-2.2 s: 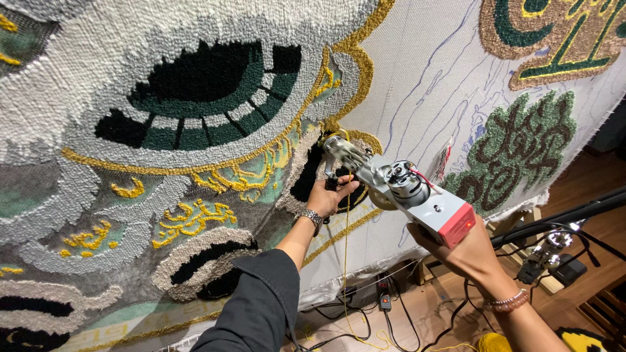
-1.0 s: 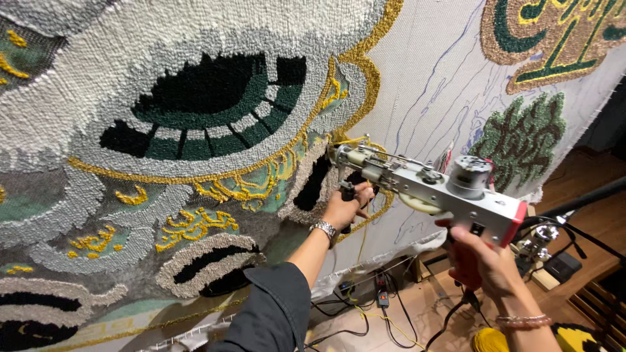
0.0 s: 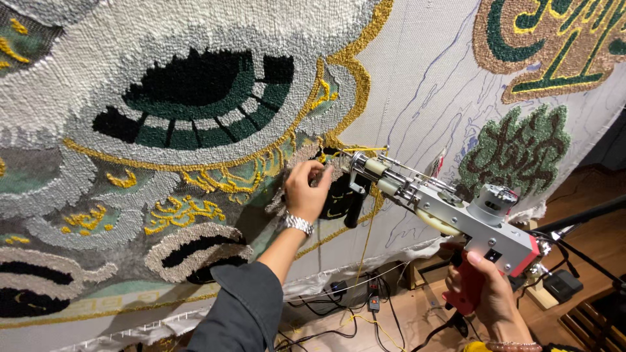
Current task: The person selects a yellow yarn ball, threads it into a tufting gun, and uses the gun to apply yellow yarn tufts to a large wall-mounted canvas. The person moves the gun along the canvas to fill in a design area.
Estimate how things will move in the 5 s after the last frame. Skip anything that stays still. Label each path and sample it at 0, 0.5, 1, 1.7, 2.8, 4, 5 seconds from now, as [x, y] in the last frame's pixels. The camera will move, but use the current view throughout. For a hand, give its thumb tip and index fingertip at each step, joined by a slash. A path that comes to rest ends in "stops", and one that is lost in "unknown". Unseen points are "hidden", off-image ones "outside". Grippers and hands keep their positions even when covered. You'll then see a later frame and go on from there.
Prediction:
silver tufting gun with red handle: [460, 217] [460, 221] [456, 219] [453, 220] [444, 213] [419, 199] [399, 191]
left hand: [333, 169]/[322, 170] [322, 158]/[318, 159] [341, 190]/[336, 184] [342, 198]/[344, 185] [370, 208]/[363, 211] [351, 192]/[351, 193] [342, 177]/[339, 180]
right hand: [473, 256]/[448, 249] [475, 261]/[463, 259] [472, 257]/[462, 259] [469, 256]/[463, 254] [459, 248]/[445, 253] [422, 230]/[413, 230] [399, 225]/[406, 241]

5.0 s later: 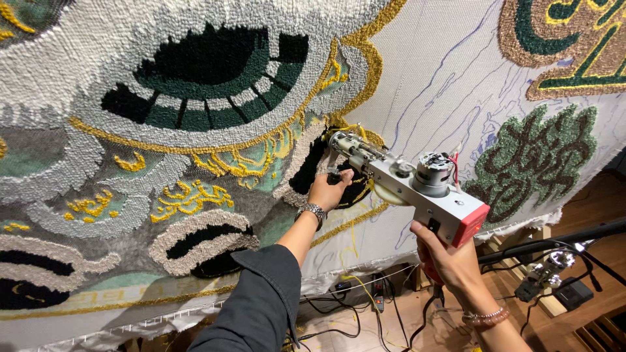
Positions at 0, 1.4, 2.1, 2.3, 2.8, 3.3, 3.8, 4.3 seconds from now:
silver tufting gun with red handle: [416, 190] [470, 215] [465, 219] [459, 219] [464, 220] [458, 210] [455, 206] [453, 205]
left hand: [354, 173]/[350, 176] [388, 200]/[387, 203] [374, 208]/[380, 207] [369, 210]/[373, 212] [363, 211]/[370, 213] [362, 205]/[365, 209] [363, 201]/[362, 207] [369, 198]/[362, 205]
right hand: [416, 225]/[423, 242] [487, 259]/[469, 255] [483, 259]/[465, 258] [478, 262]/[467, 266] [484, 266]/[463, 261] [479, 255]/[451, 254] [474, 250]/[449, 251] [472, 247]/[448, 251]

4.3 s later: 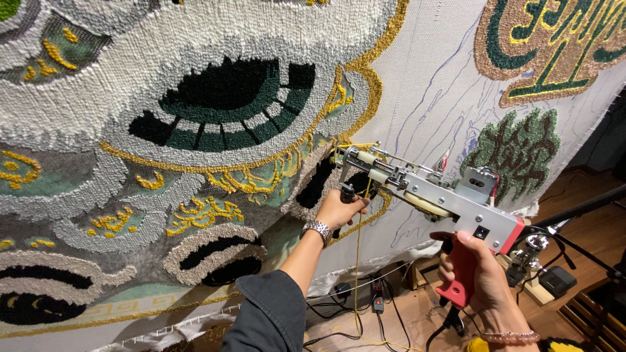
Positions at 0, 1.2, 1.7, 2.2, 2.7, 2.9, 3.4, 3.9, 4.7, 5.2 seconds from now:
silver tufting gun with red handle: [443, 199] [405, 186] [394, 182] [388, 185] [389, 187] [390, 188] [423, 184] [460, 196] [469, 200] [448, 196]
left hand: [367, 200]/[361, 207] [344, 173]/[333, 183] [348, 171]/[342, 180] [332, 175]/[341, 172] [339, 170]/[343, 171] [340, 170]/[343, 171] [362, 175]/[356, 176] [388, 190]/[380, 174] [384, 194]/[388, 194] [369, 200]/[372, 205]
right hand: [463, 234]/[442, 240] [403, 211]/[393, 225] [393, 224]/[401, 218] [394, 226]/[401, 223] [394, 227]/[403, 223] [393, 226]/[402, 218] [428, 225]/[428, 224] [480, 238]/[454, 235] [491, 239]/[455, 234] [470, 231]/[452, 240]

